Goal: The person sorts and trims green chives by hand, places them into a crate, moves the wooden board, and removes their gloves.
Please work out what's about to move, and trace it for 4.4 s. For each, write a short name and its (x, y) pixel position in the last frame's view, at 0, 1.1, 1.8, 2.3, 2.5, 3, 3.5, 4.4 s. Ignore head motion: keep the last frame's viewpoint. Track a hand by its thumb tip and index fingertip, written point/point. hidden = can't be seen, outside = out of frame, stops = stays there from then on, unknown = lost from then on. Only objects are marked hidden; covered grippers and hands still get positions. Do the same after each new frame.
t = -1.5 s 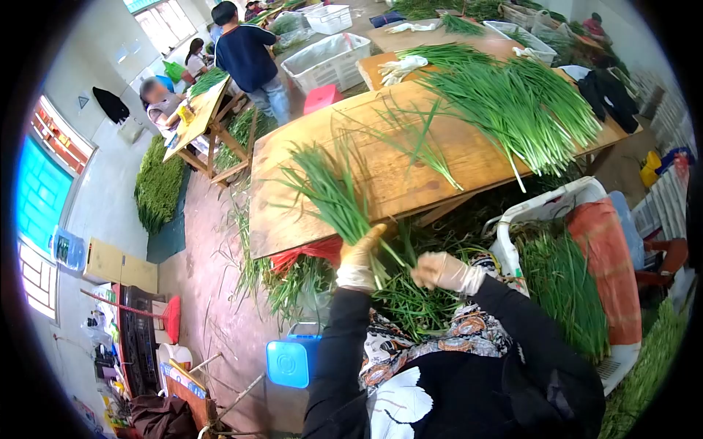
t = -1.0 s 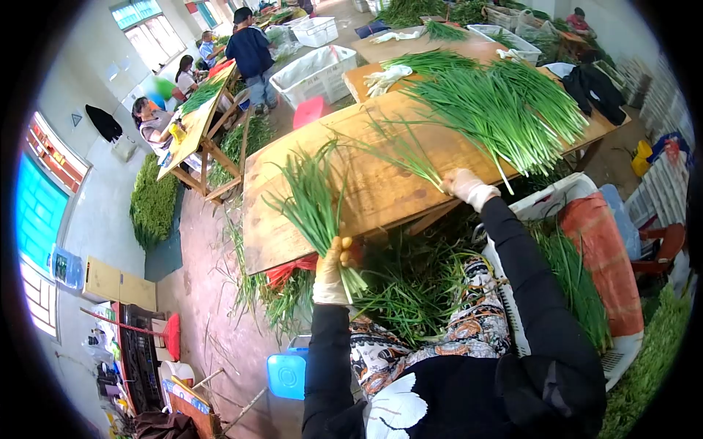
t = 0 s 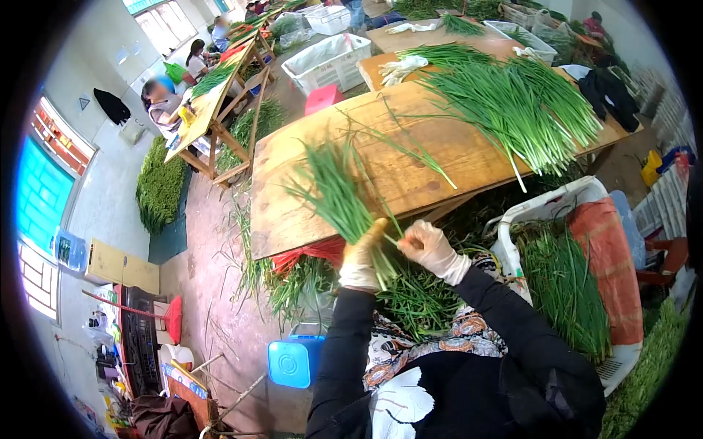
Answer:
bunch of trimmed green chives: (346, 209) (293, 159) (330, 209) (334, 188) (355, 199) (362, 209) (371, 213) (409, 199)
single chive stalk: (417, 156) (454, 310) (473, 306) (518, 237) (521, 18) (394, 205) (385, 196) hidden
left hand: (382, 227)/(380, 219) (293, 188)/(286, 180) (292, 245)/(304, 216) (346, 193)/(353, 193) (385, 229)/(392, 217) (403, 247)/(405, 235) (407, 245)/(408, 233) (432, 266)/(390, 235)
right hand: (398, 243)/(407, 240) (494, 282)/(488, 281) (505, 286)/(498, 286) (537, 225)/(526, 220) (594, 72)/(568, 40) (428, 246)/(425, 257) (413, 253)/(418, 256) (427, 248)/(406, 252)

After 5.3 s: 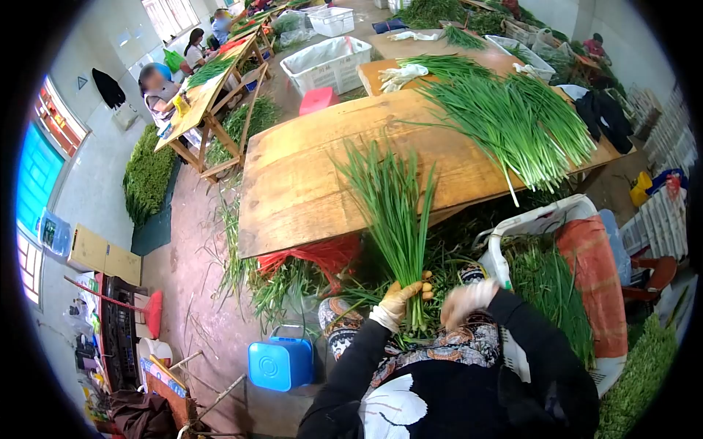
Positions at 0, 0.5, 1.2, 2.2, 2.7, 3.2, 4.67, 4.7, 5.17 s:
bunch of trimmed green chives: (401, 230) (398, 232) (325, 244) (488, 78) (499, 112) (509, 127) stops
left hand: (422, 283)/(429, 274) (414, 289)/(421, 281) (379, 262)/(385, 256) (294, 235)/(289, 214) (323, 251)/(333, 242) (354, 249)/(363, 243) (352, 268)/(360, 263) (354, 268)/(361, 263) (447, 333)/(452, 277)
right hand: (440, 331)/(440, 323) (414, 207)/(403, 195) (445, 273)/(449, 247) (540, 135)/(549, 101) (543, 141)/(549, 136) (544, 154)/(544, 154) (536, 174)/(526, 167) (523, 198)/(514, 188) (562, 285)/(560, 278)

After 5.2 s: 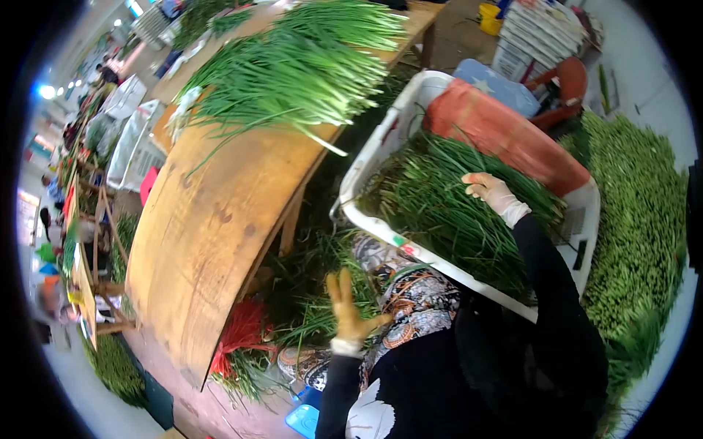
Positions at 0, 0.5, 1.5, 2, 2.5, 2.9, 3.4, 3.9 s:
handful of untrimmed chives: (461, 214) (461, 214) (461, 214) (520, 220) (502, 234) (487, 235) (482, 222) (459, 217)
left hand: (382, 326)/(337, 282) (291, 272)/(298, 266) (326, 318)/(317, 306) (317, 315)/(311, 304) (328, 313)/(324, 303) (332, 319)/(326, 304) (311, 327)/(306, 315) (267, 329)/(255, 315)
right hand: (469, 187)/(462, 181) (547, 249)/(546, 249) (511, 286)/(515, 250) (534, 261)/(533, 243) (512, 287)/(506, 285) (503, 294)/(504, 283) (529, 286)/(531, 252) (467, 234)/(474, 232)

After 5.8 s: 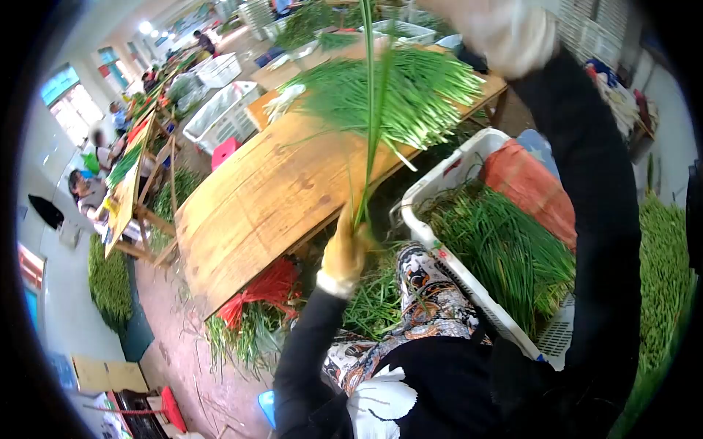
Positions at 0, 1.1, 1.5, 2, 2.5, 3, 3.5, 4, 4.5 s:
left hand: (352, 233)/(346, 202) (274, 237)/(259, 213) (250, 243)/(237, 226) (244, 241)/(231, 221) (225, 285)/(198, 259) (218, 285)/(200, 261) (220, 280)/(200, 259) (224, 314)/(205, 274) (232, 293)/(202, 258)
right hand: outside (405, 237)/(399, 213) (404, 231)/(394, 212) (413, 239)/(408, 218) (282, 229)/(279, 184) (281, 229)/(280, 183) (284, 226)/(281, 183) (291, 219)/(284, 184) (295, 211)/(288, 182)

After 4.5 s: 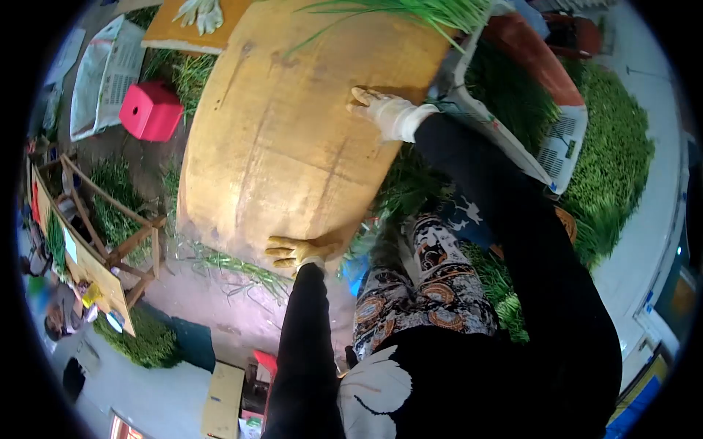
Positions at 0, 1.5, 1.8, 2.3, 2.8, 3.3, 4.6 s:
bundle of red plastic ties: hidden (346, 217) (386, 245) (396, 199) (345, 117) (346, 123) (338, 129)
single red plastic tie: hidden hidden hidden hidden (386, 222) (393, 225) (494, 298)
left hand: (339, 242)/(273, 238) (339, 243)/(326, 243) (374, 274)/(358, 255) (379, 262)/(367, 247) (344, 177)/(311, 159) (345, 176)/(311, 162) (472, 296)/(487, 283)
right hand: (385, 131)/(354, 98) (442, 275)/(440, 274) (443, 273)/(440, 272) (445, 272)/(442, 272) (405, 238)/(398, 240) (391, 231)/(393, 239) (529, 310)/(525, 315)

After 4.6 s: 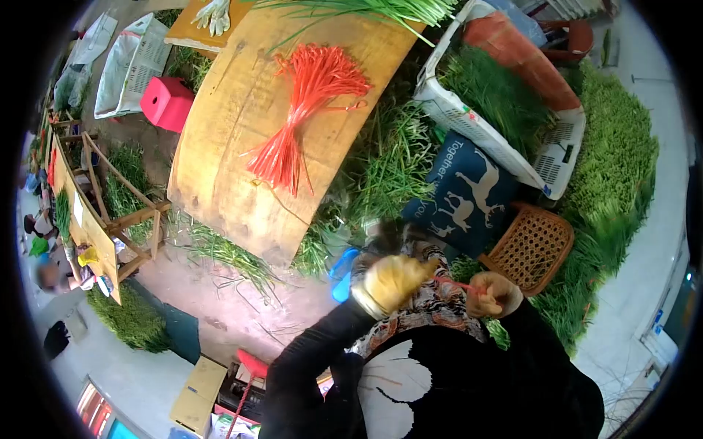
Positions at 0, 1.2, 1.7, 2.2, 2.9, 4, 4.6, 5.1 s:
single red plastic tie: (450, 283) (249, 122) stops
left hand: (421, 276)/(439, 262) (307, 274)/(304, 265) (339, 308)/(337, 306) (373, 374)/(376, 372) (379, 386)/(380, 383) (351, 356)/(352, 352) (365, 286)/(361, 286) (301, 317)/(307, 310)
right hand: (493, 298)/(490, 306) (477, 294)/(476, 300) (486, 287)/(483, 290) (514, 271)/(513, 274) (487, 272)/(488, 274) (286, 225)/(265, 216) unknown

